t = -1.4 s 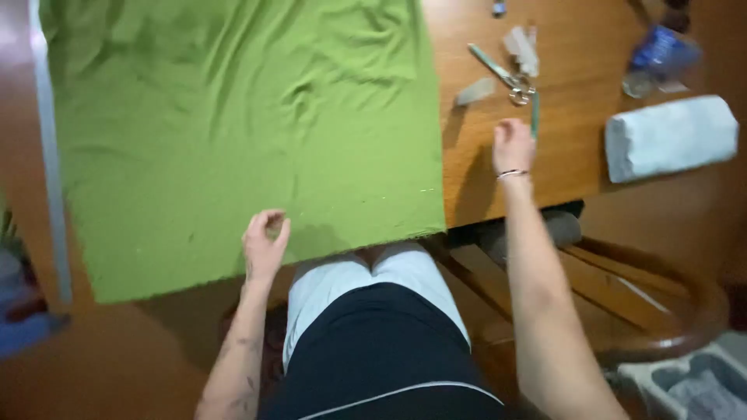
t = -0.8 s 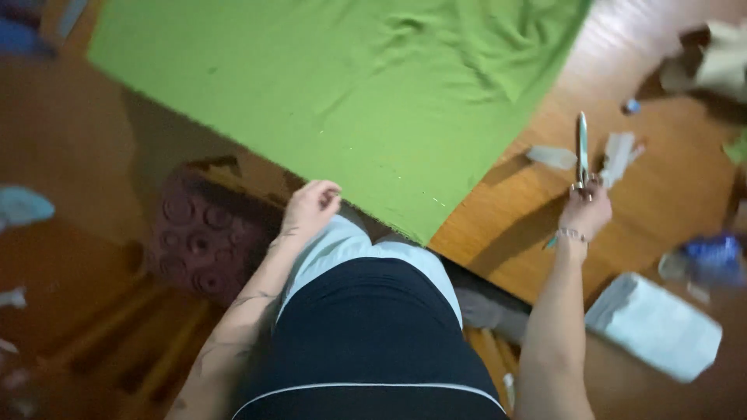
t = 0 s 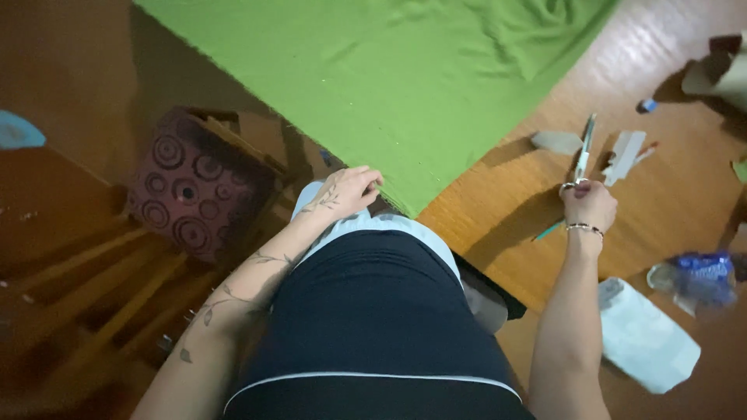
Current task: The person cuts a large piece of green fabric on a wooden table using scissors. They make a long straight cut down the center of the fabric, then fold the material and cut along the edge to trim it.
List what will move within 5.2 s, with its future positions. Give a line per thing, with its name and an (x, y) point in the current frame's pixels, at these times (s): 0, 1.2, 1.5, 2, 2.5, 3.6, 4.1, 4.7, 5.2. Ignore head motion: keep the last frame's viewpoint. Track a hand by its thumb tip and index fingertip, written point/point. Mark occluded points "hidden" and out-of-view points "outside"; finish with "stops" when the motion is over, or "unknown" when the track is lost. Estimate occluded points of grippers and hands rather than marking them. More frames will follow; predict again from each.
metal scissors: (582, 160) (553, 134) (587, 124) (551, 56) (546, 43) stops
small clear plastic pin box: (557, 142) (522, 116) (526, 117) (526, 117) (515, 110) (537, 128) (601, 139) stops
left hand: (375, 188)/(380, 187) (395, 199)/(399, 190) (458, 129)/(466, 118) (480, 110)/(482, 102) (490, 109)/(493, 92) (529, 125)/(541, 123) (503, 135)/(507, 126) (483, 102)/(482, 102) (483, 103)/(480, 107)
right hand: (568, 192)/(572, 189) (527, 140)/(543, 152) (549, 151)/(558, 154) (566, 77)/(561, 73) (524, 87)/(534, 73) (523, 137)/(547, 124) (592, 135)/(619, 144) (505, 101)/(514, 93) (505, 104)/(510, 91)

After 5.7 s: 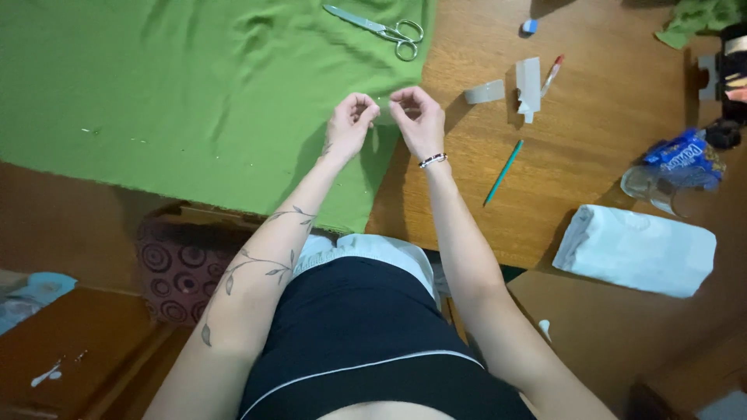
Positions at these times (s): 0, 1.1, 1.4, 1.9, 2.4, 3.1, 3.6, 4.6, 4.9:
metal scissors: (379, 29) (379, 29) (379, 29) (376, 31) (376, 68) (428, 206) (415, 209) stops
large green fabric: (208, 91) (208, 91) (208, 91) (208, 91) (208, 91) (208, 91) (277, 162) (283, 166) (285, 167)
left hand: (376, 108)/(374, 106) (332, 198)/(332, 189) (319, 219)/(318, 210) (338, 233)/(339, 228) stops
right hand: (391, 104)/(392, 97) (496, 92)/(495, 89) (490, 99)/(481, 88) (399, 40)/(396, 39) (409, 84)/(408, 85) (444, 234)/(465, 219) (422, 232)/(443, 222) stops

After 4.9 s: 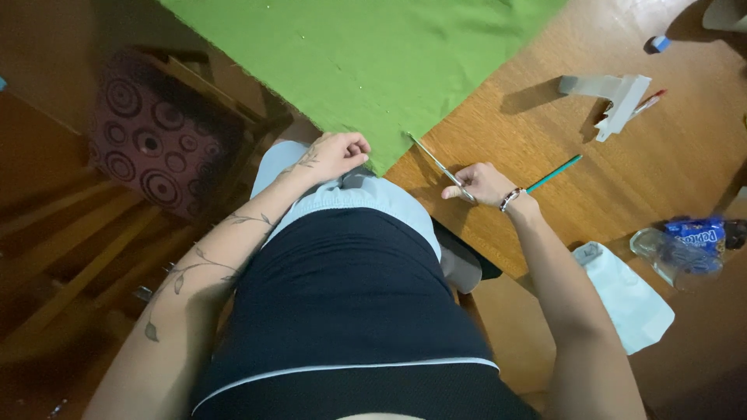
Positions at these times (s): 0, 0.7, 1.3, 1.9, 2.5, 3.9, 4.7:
metal scissors: (445, 171) (448, 173) (439, 163) (436, 162) (438, 162) (422, 150) (426, 153)
left hand: (364, 162)/(368, 156) (369, 162)/(371, 159) (388, 165)/(389, 162) stops
right hand: (441, 197)/(466, 197) (443, 198)/(467, 199) (436, 191)/(461, 192) (442, 190)/(460, 190) (437, 190)/(460, 191) (422, 178)/(450, 178) (425, 183)/(452, 183)

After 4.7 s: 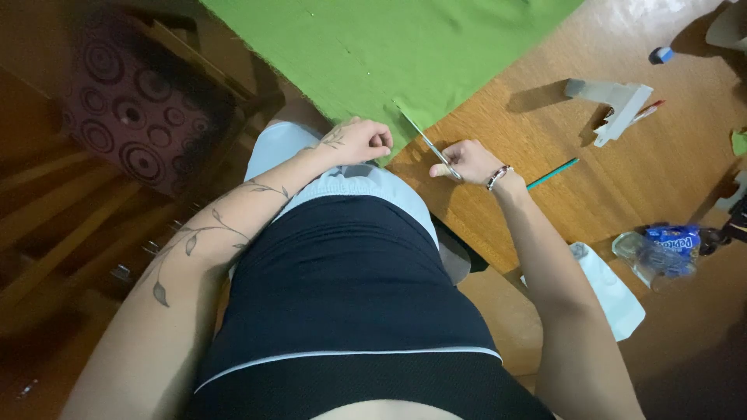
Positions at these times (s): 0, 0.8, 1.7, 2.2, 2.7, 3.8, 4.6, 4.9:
metal scissors: (431, 145) (421, 134) (417, 131) (419, 136) (406, 122) (405, 120) (395, 107) (394, 108)
large green fabric: (388, 52) (390, 52) (391, 47) (395, 47) (397, 43) (397, 44) (403, 39) (401, 40)
right hand: (427, 174)/(453, 176) (414, 161)/(442, 165) (411, 163)/(440, 166) (415, 165)/(441, 169) (401, 153)/(428, 157) (403, 153)/(431, 158) (388, 138)/(417, 145) (388, 139)/(418, 145)

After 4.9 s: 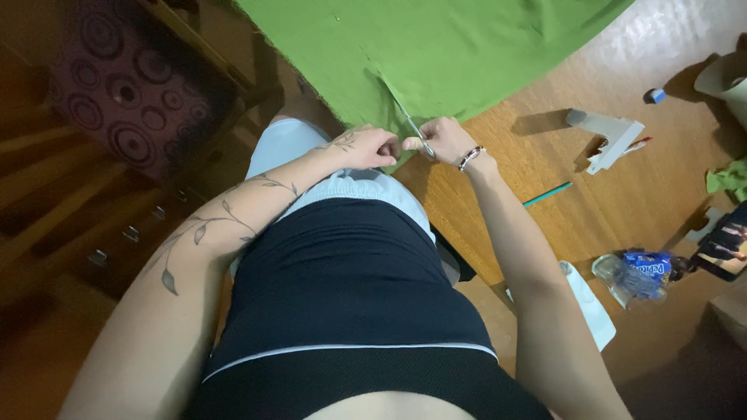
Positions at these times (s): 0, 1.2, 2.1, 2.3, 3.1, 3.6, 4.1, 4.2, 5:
metal scissors: (407, 117) (411, 121) (399, 102) (398, 101) (401, 105) (392, 91) (388, 83) stops
large green fabric: (423, 52) (428, 49) (434, 38) (434, 38) (433, 37) (429, 22) (435, 20) stops
left hand: (397, 164)/(394, 159) (396, 154)/(394, 154) (363, 118)/(359, 118) (363, 120)/(359, 120) stops
right hand: (399, 147)/(426, 155) (403, 151)/(432, 158) (390, 133)/(420, 142) (391, 132)/(420, 142) (392, 136)/(420, 146) (382, 120)/(409, 131) (381, 113)/(410, 124) (379, 111)/(409, 122) (383, 119)/(414, 126)

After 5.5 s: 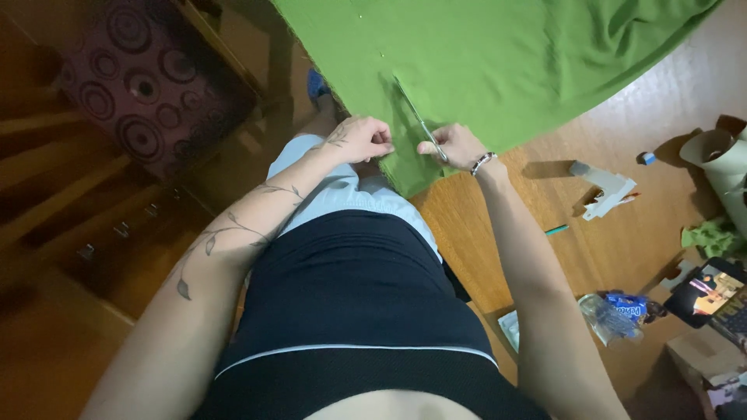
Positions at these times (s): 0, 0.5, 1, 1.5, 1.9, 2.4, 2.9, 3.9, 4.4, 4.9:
metal scissors: (421, 121) (412, 104) (411, 102) (411, 101) (410, 102) (404, 92) (404, 90) (405, 98) (387, 66) (387, 67)
large green fabric: (476, 65) (480, 55) (482, 52) (484, 51) (481, 49) (483, 45) (482, 45) (481, 42) (479, 29) (477, 29)
left hand: (391, 150)/(389, 148) (392, 149)/(388, 148) (392, 149)/(388, 147) (391, 148)/(388, 146) (393, 146)/(387, 145) (367, 93)/(335, 27) (365, 95)/(330, 33) stops
right hand: (411, 148)/(435, 159) (400, 128)/(426, 143) (401, 127)/(426, 141) (401, 131)/(427, 142) (400, 128)/(427, 141) (397, 114)/(425, 130) (396, 119)/(424, 130) (401, 123)/(430, 140) (381, 94)/(413, 109) (381, 94)/(413, 108)

